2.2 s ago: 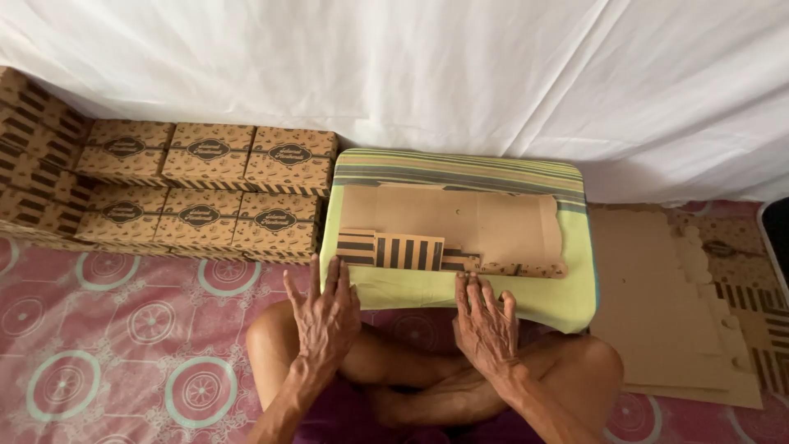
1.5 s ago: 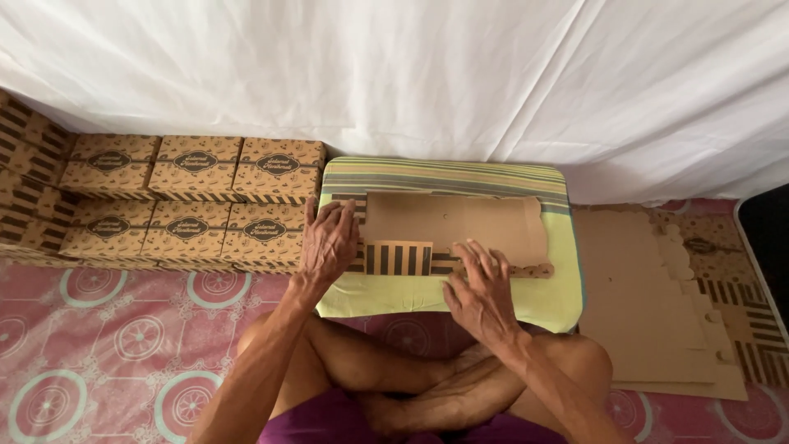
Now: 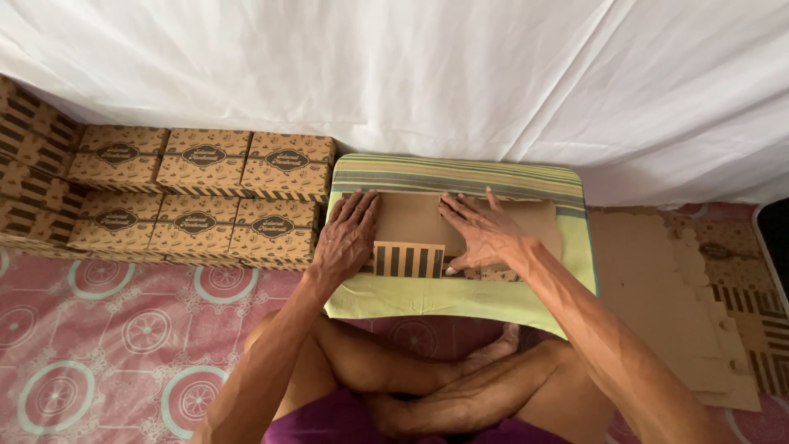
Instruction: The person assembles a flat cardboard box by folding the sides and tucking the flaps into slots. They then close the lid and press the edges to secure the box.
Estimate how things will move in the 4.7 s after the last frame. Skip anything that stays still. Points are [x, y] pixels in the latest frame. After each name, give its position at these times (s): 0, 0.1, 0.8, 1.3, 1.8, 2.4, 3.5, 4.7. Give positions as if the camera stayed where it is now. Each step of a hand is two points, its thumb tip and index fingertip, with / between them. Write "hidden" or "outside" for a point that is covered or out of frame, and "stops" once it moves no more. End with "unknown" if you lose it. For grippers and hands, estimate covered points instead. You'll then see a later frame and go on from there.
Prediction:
left hand: [374, 224]/[379, 195] [375, 222]/[375, 193] [374, 222]/[380, 201] [366, 215]/[361, 198] [373, 223]/[375, 199] [367, 221]/[357, 197] [371, 225]/[370, 200] [361, 215]/[354, 198]
right hand: [445, 273]/[440, 202] [445, 276]/[441, 204] [443, 275]/[437, 204] [442, 275]/[449, 206] [442, 276]/[444, 204] [443, 277]/[450, 206] [443, 274]/[449, 206] [458, 268]/[470, 229]

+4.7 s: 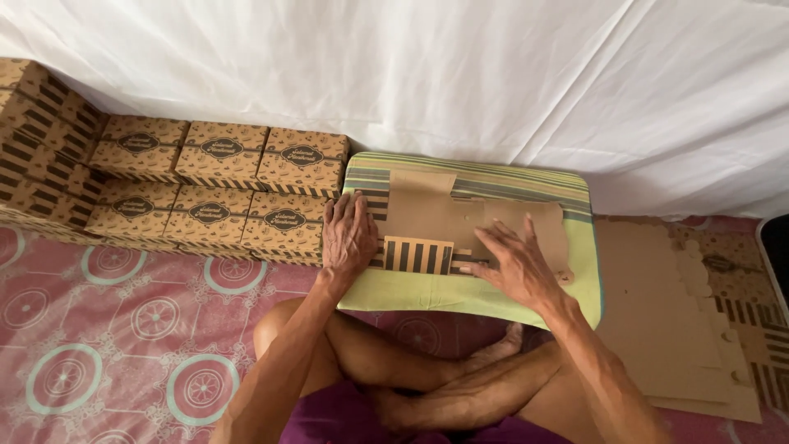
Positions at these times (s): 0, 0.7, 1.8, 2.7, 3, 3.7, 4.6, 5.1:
brown cardboard box with striped sides: [451, 228] [454, 232] [458, 229] [454, 235] [451, 233] [436, 242] [448, 246] [447, 247]
left hand: [370, 214]/[363, 196] [349, 205]/[343, 199] [349, 212]/[335, 214] [355, 223]/[346, 235] [358, 259]/[349, 276] [406, 352]/[418, 355] [292, 289]/[300, 301] [257, 325]/[255, 332]
right hand: [463, 268]/[476, 231] [559, 283]/[578, 270] [569, 249]/[578, 245] [564, 241]/[563, 240] [551, 189]/[551, 191] [461, 205]/[490, 174] [494, 282]/[507, 264] [500, 285]/[503, 272]

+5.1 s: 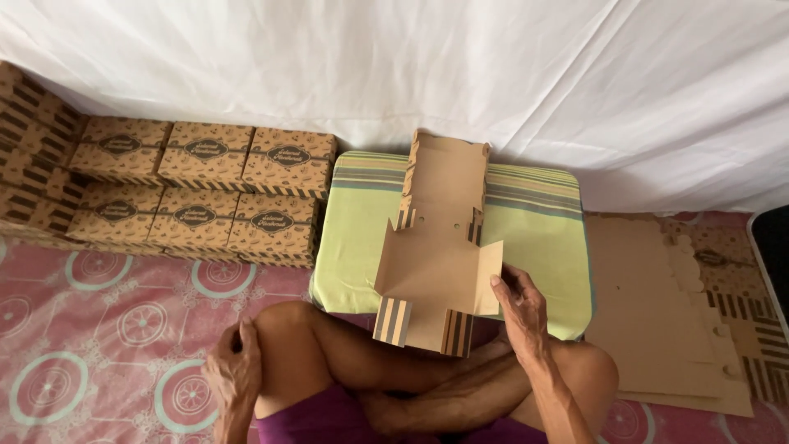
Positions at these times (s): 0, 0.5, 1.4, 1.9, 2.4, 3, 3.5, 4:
brown cardboard box with striped sides: [439, 241] [440, 236] [448, 225] stops
left hand: [246, 322]/[245, 328] [370, 336]/[379, 295] [403, 282]/[410, 238] [402, 282]/[411, 276] [438, 294]/[421, 296] [419, 285]/[416, 258] [410, 238]/[398, 248] [398, 252]/[387, 257]
right hand: [493, 280]/[496, 266] [487, 311]/[486, 284] [479, 272]/[520, 237] [495, 273]/[505, 241] [507, 254]/[506, 234] [429, 298]/[422, 264] [423, 299]/[423, 258] [418, 295]/[421, 266]

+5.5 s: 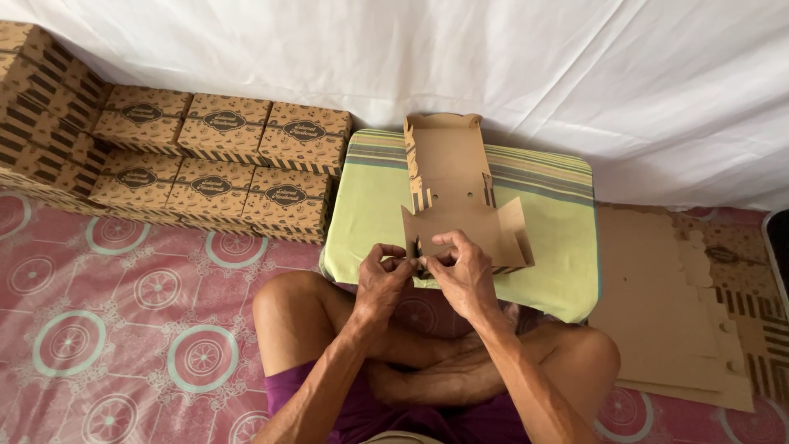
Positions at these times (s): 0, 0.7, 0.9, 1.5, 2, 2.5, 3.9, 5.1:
left hand: [416, 263]/[406, 255] [417, 257]/[419, 268] [422, 261]/[419, 267] [418, 262]/[413, 269] [429, 258]/[416, 270] [423, 259]/[415, 274] [432, 164]/[402, 171] [405, 178]/[409, 189]
right hand: [427, 261]/[435, 243] [431, 256]/[431, 243] [434, 256]/[429, 242] [425, 265]/[423, 261] [427, 262]/[427, 259] [434, 263]/[436, 261] [423, 266]/[425, 271] [422, 266]/[426, 270]

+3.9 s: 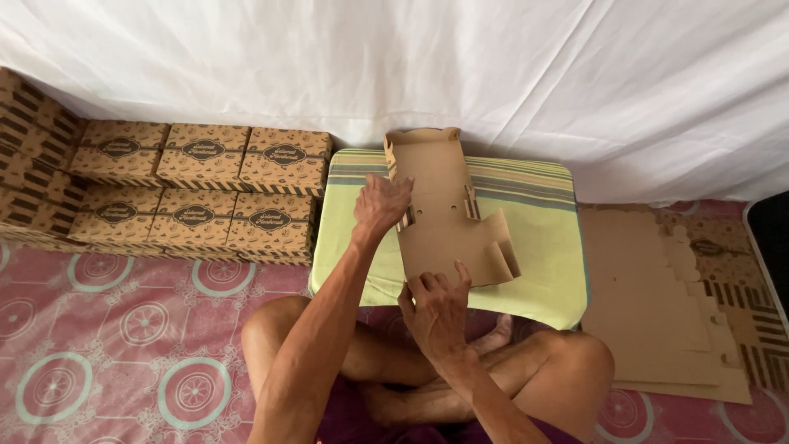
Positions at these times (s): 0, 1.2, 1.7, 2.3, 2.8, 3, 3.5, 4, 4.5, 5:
left hand: [412, 181]/[383, 189] [385, 197]/[390, 208] [383, 221]/[386, 218] [384, 216]/[387, 218] [382, 221]/[380, 219] [394, 236]/[386, 236] [402, 234]/[391, 235] [409, 223]/[393, 233] [402, 219]/[391, 230] [393, 230]/[381, 227]
right hand: [408, 284]/[410, 289] [408, 284]/[411, 288] [405, 276]/[414, 263] [410, 240]/[416, 232] [409, 239]/[412, 241] [410, 242]/[411, 242] [407, 242]/[410, 243] [403, 242]/[407, 241] [410, 238]/[409, 234] [409, 235]/[410, 233]

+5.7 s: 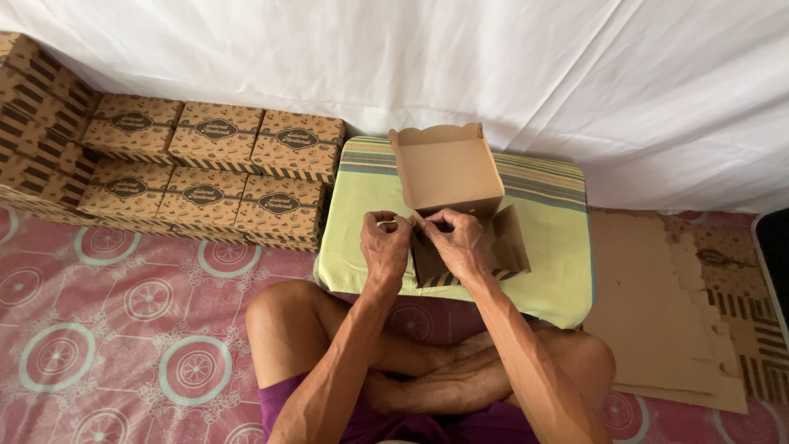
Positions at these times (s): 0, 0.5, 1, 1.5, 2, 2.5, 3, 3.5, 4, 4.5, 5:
brown cardboard box with striped sides: [455, 206] [456, 208] [456, 205] [455, 208] [455, 208] [453, 209] [438, 208] [434, 210] [430, 210] [428, 202] [427, 202]
left hand: [406, 220]/[396, 219] [411, 223]/[399, 221] [405, 216]/[403, 222] [409, 220]/[408, 225] [404, 215]/[403, 225] [428, 219]/[407, 229] [387, 215]/[386, 219] [382, 200]/[385, 205] [423, 218]/[412, 219] [456, 263]/[442, 273] [454, 259]/[440, 264]
right hand: [419, 228]/[422, 226] [420, 231]/[419, 228] [420, 221]/[423, 228] [419, 219]/[419, 221] [419, 222]/[419, 223] [429, 237]/[421, 232] [501, 223]/[497, 221] [493, 262]/[485, 274] [477, 267]/[469, 285] [471, 275]/[466, 285] [472, 271]/[471, 279]

